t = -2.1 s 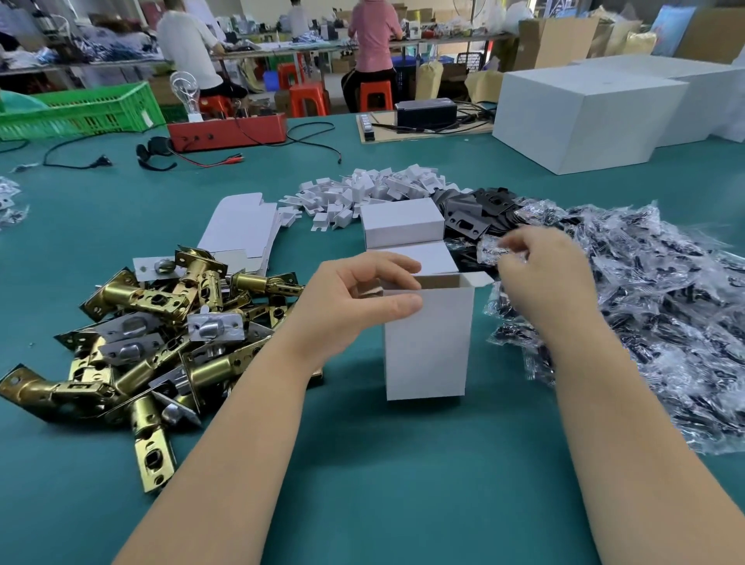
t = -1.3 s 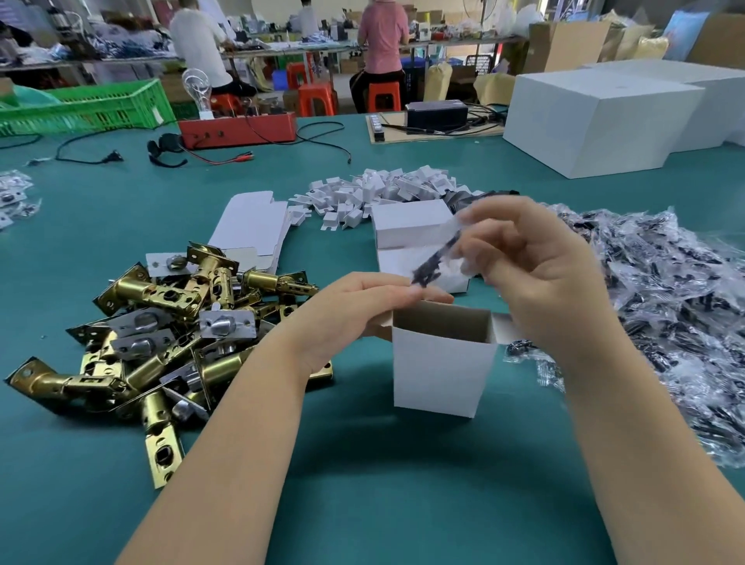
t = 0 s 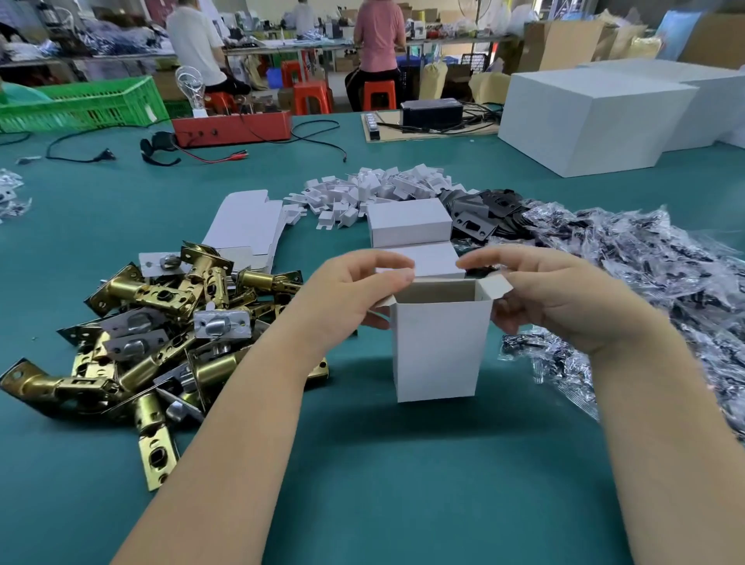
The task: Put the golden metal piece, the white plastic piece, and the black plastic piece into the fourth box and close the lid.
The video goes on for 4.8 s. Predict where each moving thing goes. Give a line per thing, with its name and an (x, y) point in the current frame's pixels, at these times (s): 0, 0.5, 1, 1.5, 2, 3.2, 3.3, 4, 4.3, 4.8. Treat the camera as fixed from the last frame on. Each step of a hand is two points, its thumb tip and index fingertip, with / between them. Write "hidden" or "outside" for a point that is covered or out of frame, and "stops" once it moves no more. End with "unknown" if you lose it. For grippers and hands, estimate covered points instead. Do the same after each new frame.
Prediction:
white cardboard box: (439, 344) (440, 347) (444, 340) (456, 338) (449, 326) (447, 329) (447, 327) (413, 251) (426, 244) (434, 249)
left hand: (412, 273)/(421, 267) (379, 263)/(413, 236) (435, 294)/(445, 252) (428, 277)/(443, 245) (403, 278)/(431, 251) (411, 278)/(422, 262) (418, 281)/(427, 268) (361, 254)/(366, 238) (405, 273)/(380, 241) (429, 293)/(420, 264)
right hand: (481, 292)/(456, 274) (440, 284)/(436, 224) (438, 260)/(447, 226) (457, 272)/(445, 243) (447, 261)/(440, 231) (418, 272)/(428, 262) (418, 274)/(433, 266) (411, 283)/(441, 233) (445, 272)/(447, 233) (437, 280)/(462, 233)

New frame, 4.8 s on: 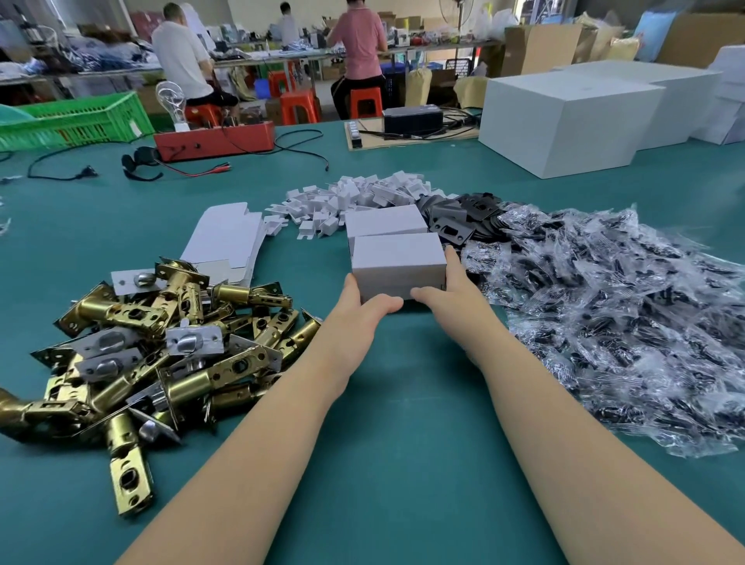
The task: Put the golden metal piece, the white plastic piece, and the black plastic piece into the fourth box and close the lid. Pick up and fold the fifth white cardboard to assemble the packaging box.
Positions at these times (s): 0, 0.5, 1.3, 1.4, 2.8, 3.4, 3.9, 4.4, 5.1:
white cardboard box: (222, 234) (222, 234) (222, 234) (222, 234) (357, 217) (351, 298) (351, 351) (382, 355) (381, 317)
left hand: (401, 302)/(395, 273) (405, 300)/(387, 269) (381, 297)/(391, 274) (382, 291)/(383, 278) (321, 230)/(332, 209) (356, 257)/(399, 267) (347, 258)/(410, 271) (395, 289)/(430, 293) (373, 284)/(389, 290)
right hand: (413, 288)/(437, 239) (437, 273)/(430, 271) (366, 312)/(378, 277) (369, 307)/(385, 277) (395, 269)/(403, 246) (359, 319)/(376, 270) (367, 310)/(375, 253) (378, 275)/(408, 293) (409, 263)/(428, 312)

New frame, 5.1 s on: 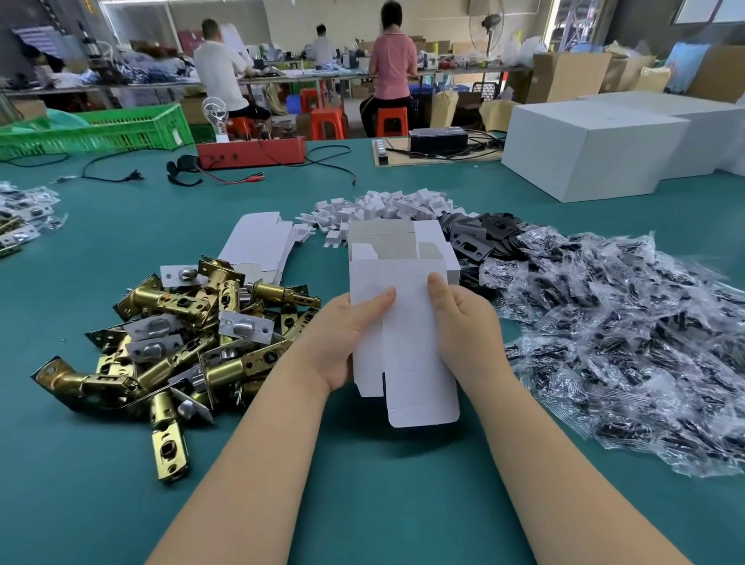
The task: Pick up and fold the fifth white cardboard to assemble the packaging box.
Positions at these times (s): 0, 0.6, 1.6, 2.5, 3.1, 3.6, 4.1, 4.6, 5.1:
white cardboard box: (403, 320) (385, 305) (409, 320) (407, 359) (425, 364) (433, 339) (432, 349) (427, 352) (439, 345)
left hand: (396, 290)/(410, 297) (332, 257)/(336, 304) (386, 280)/(389, 245) (370, 296)/(391, 299) (387, 274)/(405, 297) (381, 287)/(401, 288) (385, 287)/(397, 284) (375, 283)/(385, 280) (395, 301)/(416, 279)
right hand: (430, 274)/(446, 320) (422, 280)/(432, 324) (416, 295)/(431, 242) (397, 308)/(399, 292) (399, 303)/(406, 300) (438, 304)/(421, 313) (431, 311)/(418, 324) (424, 312)/(409, 318) (430, 302)/(422, 310)

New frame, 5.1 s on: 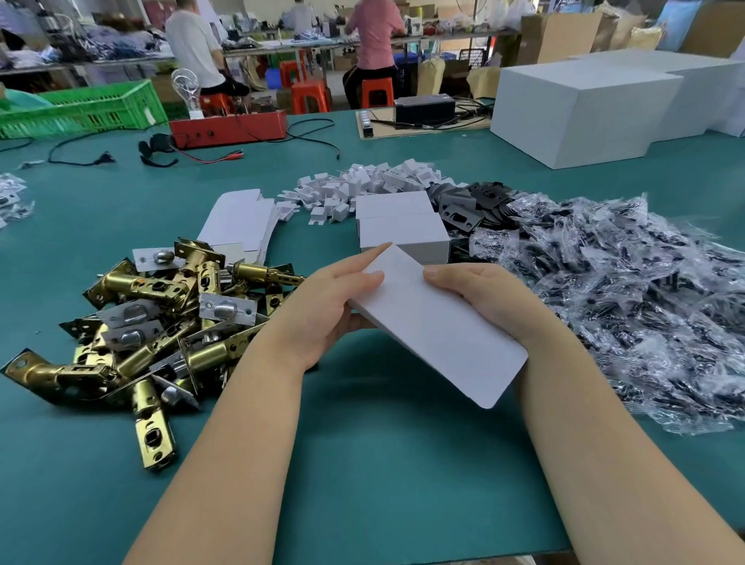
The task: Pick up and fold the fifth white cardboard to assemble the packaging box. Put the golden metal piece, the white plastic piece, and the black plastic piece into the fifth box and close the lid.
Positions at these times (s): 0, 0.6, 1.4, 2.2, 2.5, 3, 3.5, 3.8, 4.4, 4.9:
white cardboard box: (428, 317) (430, 284) (400, 257) (400, 273) (400, 271) (398, 304) (393, 313) (400, 301) (404, 295) (404, 295)
left hand: (382, 275)/(402, 250) (397, 253)/(380, 223) (394, 242)/(408, 242) (343, 239)/(361, 222) (351, 250)/(381, 241) (360, 248)/(356, 211) (356, 251)/(354, 220) (354, 255)/(372, 230) (346, 229)/(365, 229) (306, 281)/(300, 277)
right hand: (418, 273)/(410, 282) (439, 255)/(435, 277) (419, 230)/(403, 226) (444, 240)/(440, 220) (442, 246)/(424, 232) (431, 267)/(412, 208) (384, 268)/(391, 264) (383, 268)/(401, 247) (418, 251)/(418, 250) (415, 253)/(415, 248)

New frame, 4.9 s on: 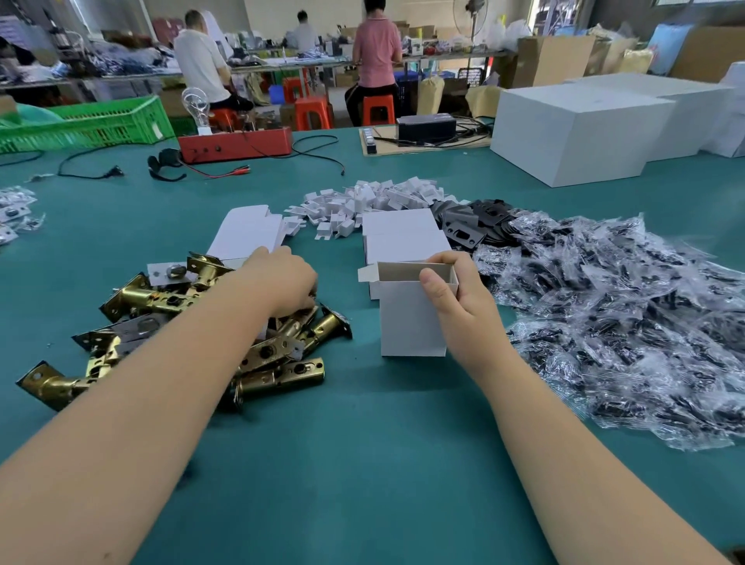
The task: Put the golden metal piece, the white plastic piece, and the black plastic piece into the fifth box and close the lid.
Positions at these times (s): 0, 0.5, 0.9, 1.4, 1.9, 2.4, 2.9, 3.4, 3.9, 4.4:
white cardboard box: (413, 311) (414, 311) (412, 312) (409, 312) (414, 315) (405, 312) (401, 306) (398, 299) (400, 301) (399, 307)
golden metal latch: (287, 286) (295, 283) (311, 223) (414, 236) (426, 234) hidden hidden hidden hidden hidden
small white plastic piece: hidden hidden hidden hidden hidden hidden hidden hidden (347, 209) (396, 236)
left hand: (314, 295)/(308, 292) (309, 267)/(303, 258) (284, 174)/(293, 177) (398, 185)/(401, 178) (414, 184)/(424, 183) (402, 256)/(415, 267) (346, 231)/(343, 221) (337, 227)/(336, 219) (333, 212)/(339, 212) (383, 208)/(400, 210)
right hand: (424, 271)/(424, 266) (426, 270)/(424, 267) (418, 279)/(420, 267) (404, 287)/(418, 264) (411, 284)/(418, 265) (404, 290)/(416, 265) (407, 285)/(408, 267) (402, 289)/(409, 268) (406, 283)/(411, 263) (399, 283)/(410, 265)

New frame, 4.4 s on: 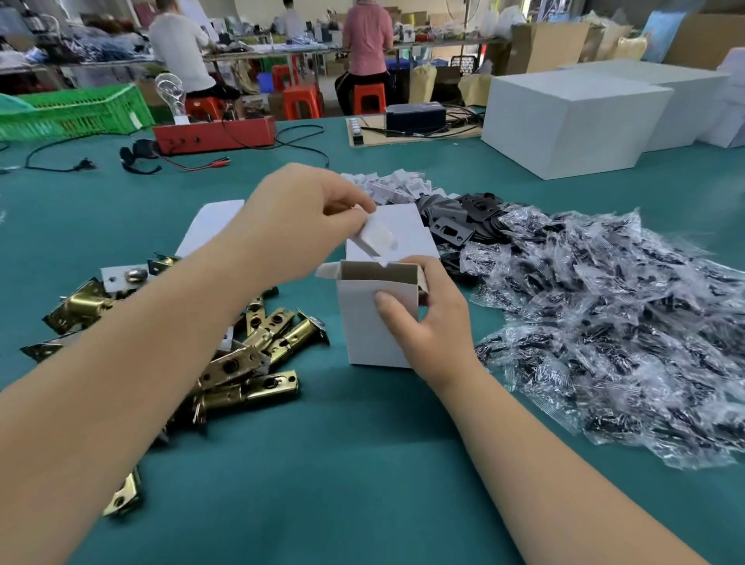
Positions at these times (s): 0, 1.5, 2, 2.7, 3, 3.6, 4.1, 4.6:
white cardboard box: (377, 316) (385, 327) (391, 318) (396, 312) (398, 313) (396, 311) (378, 321) (398, 318)
black plastic plate: hidden hidden hidden hidden (451, 231) (461, 228) (421, 251) (435, 247)
left hand: (358, 206)/(378, 209) (418, 253)/(420, 240) (364, 290)/(368, 289) (365, 287)/(368, 273) (365, 288)/(367, 273) (422, 320)/(366, 283) (413, 314)/(346, 228) (438, 334)/(374, 240)
right hand: (376, 290)/(390, 269) (385, 291)/(394, 263) (437, 262)/(408, 278) (443, 231)/(464, 224) (451, 232)/(456, 227) (468, 207)/(463, 199) (424, 231)/(420, 216) (449, 232)/(447, 214)

